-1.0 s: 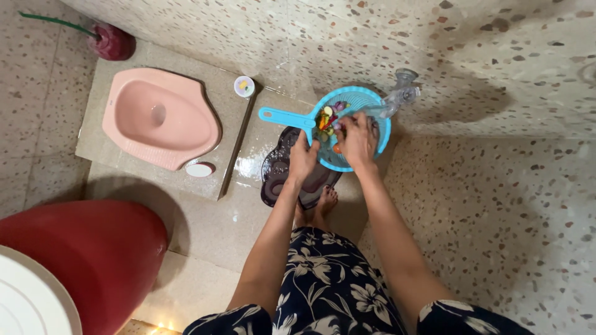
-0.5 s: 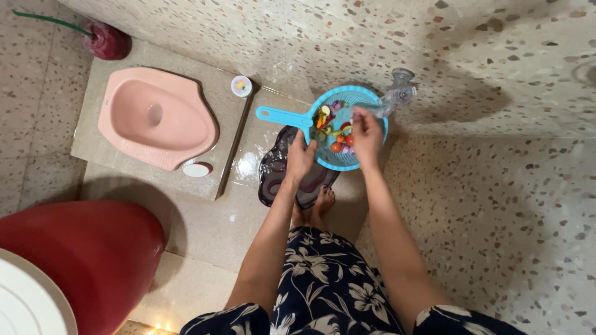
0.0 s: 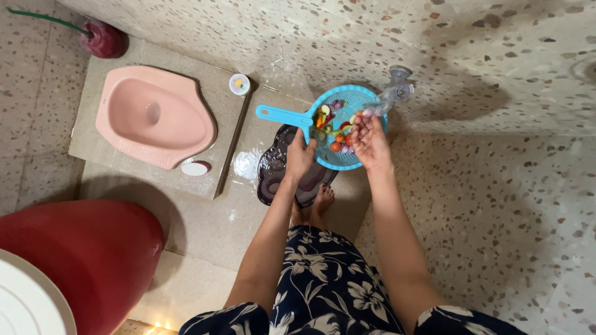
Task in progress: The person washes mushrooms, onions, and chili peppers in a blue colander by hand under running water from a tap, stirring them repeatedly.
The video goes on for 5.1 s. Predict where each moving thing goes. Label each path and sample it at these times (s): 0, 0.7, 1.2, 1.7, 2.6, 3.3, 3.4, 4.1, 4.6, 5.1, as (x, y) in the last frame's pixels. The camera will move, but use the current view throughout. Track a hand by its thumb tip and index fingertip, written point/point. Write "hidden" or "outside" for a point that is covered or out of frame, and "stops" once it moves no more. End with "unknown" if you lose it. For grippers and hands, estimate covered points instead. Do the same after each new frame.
right hand: (372, 113)/(358, 113) (350, 114)/(355, 109) (356, 116)/(357, 115) (342, 119)/(340, 105) (368, 115)/(358, 115) (369, 116)/(363, 111) (371, 114)/(359, 112) (343, 125)/(346, 118) (354, 117)/(359, 112) (369, 113)/(364, 110)

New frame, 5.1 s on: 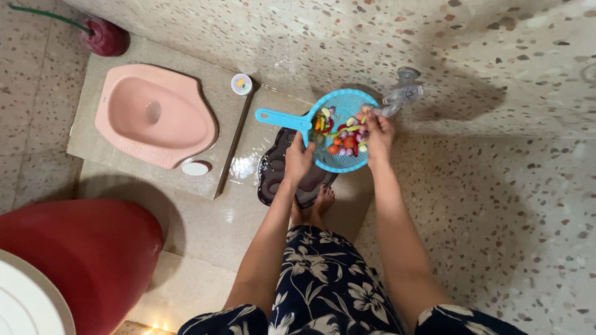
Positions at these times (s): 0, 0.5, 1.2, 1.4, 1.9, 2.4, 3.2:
right hand: (369, 112)/(364, 110) (364, 116)/(369, 118) (330, 132)/(332, 126) (352, 118)/(350, 115) (366, 113)/(369, 113) (368, 120)/(369, 116) (334, 114)/(332, 110)

